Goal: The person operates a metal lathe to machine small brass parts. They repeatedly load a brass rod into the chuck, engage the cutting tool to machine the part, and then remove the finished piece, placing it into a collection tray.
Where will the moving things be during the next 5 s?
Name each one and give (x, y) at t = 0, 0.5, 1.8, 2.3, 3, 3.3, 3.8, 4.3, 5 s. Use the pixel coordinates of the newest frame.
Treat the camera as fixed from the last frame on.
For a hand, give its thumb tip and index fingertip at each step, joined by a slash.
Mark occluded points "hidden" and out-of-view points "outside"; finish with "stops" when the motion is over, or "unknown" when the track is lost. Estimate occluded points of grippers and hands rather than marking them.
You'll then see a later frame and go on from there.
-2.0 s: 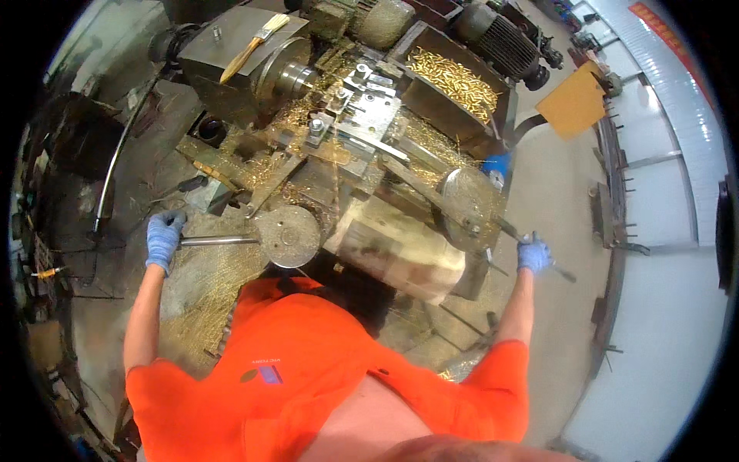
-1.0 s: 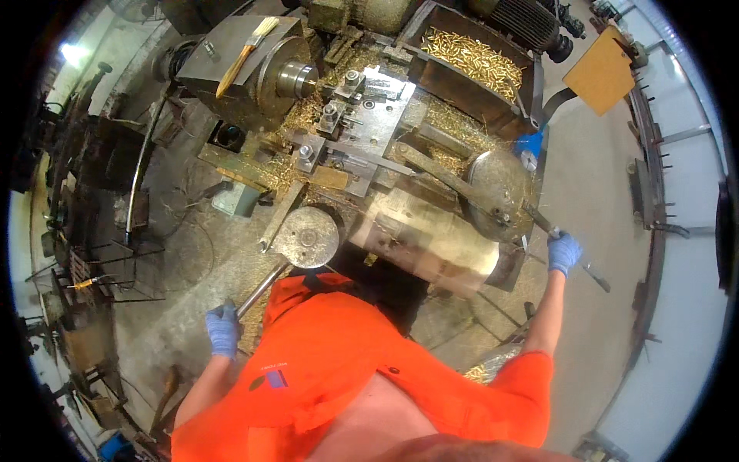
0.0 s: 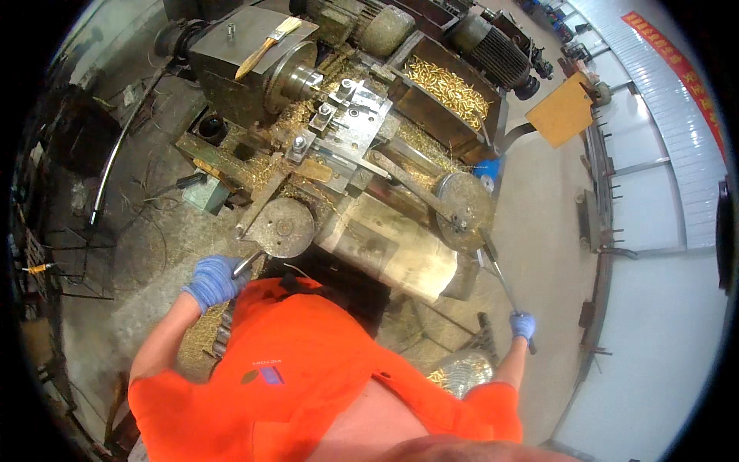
short steel lever with brass tip: (240, 268) (240, 268) (243, 265) (232, 273) (212, 238) (225, 181) (218, 182) (234, 187) (232, 185)
long straight steel feed lever: (507, 290) (506, 294) (500, 305) (496, 307) (528, 228) (520, 275) (491, 306) (526, 229) (529, 221)
left hand: (248, 277)/(239, 275) (249, 275)/(238, 276) (249, 276)/(245, 271) (242, 282)/(237, 280) (166, 207)/(170, 224) (210, 123)/(209, 133) (198, 128)/(195, 132) (215, 137)/(215, 143) (207, 193)/(198, 192)
right hand: (516, 312)/(519, 317) (513, 317)/(515, 323) (504, 331)/(506, 336) (487, 289)/(499, 285) (514, 225)/(522, 217) (505, 260)/(512, 257) (476, 281)/(488, 283) (505, 229)/(524, 220) (407, 292)/(412, 292)

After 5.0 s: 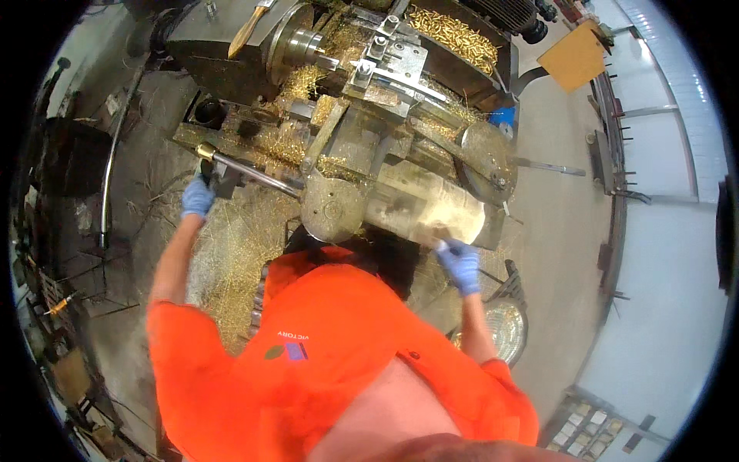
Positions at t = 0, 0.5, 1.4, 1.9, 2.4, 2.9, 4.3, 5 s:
long curved steel collet lever: (113, 150) (113, 150) (116, 147) (139, 132) (143, 145) stops
left hand: (215, 178)/(206, 179) (202, 186)/(195, 182) (113, 208)/(104, 202) (142, 217)/(132, 224) (167, 107)/(143, 85) (239, 39)/(233, 24) (339, 28)/(334, 25) (251, 34)/(247, 21)
right hand: (439, 245)/(443, 244) (354, 254)/(357, 244) (335, 75)/(348, 61) (308, 68)/(332, 60) (438, 46)/(455, 35) (415, 179)/(426, 167) (438, 226)/(446, 223) (446, 236)/(453, 233)

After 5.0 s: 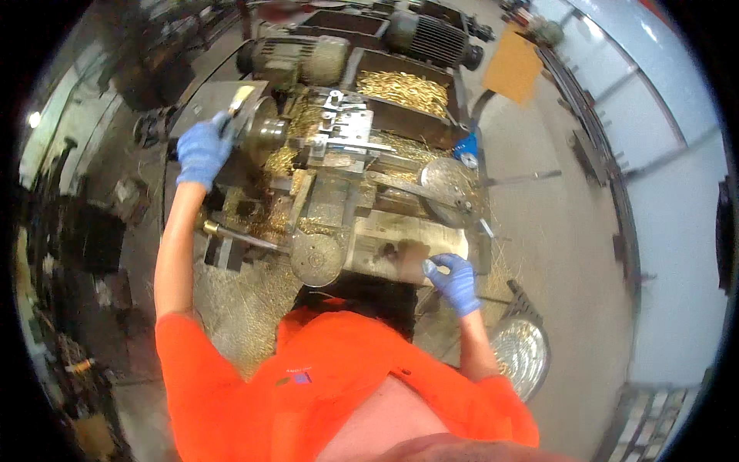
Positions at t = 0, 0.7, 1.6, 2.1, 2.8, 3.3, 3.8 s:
long curved steel collet lever: (160, 217) (160, 217) (160, 217) (160, 217) (160, 217) (162, 221) (135, 211)
small brass workpiece: hidden (492, 354) (432, 296) (353, 218) hidden hidden hidden
left hand: (230, 127)/(226, 117) (254, 208)/(248, 199) (275, 187)/(279, 192) (348, 210)/(359, 213) (196, 234)/(189, 219) (180, 281)/(176, 286) (123, 277)/(121, 274)
right hand: (426, 265)/(434, 262) (486, 353)/(494, 355) (484, 303)/(486, 300) (354, 246)/(353, 228) (301, 182)/(311, 173) (287, 153)/(292, 141) (279, 153)/(299, 143)

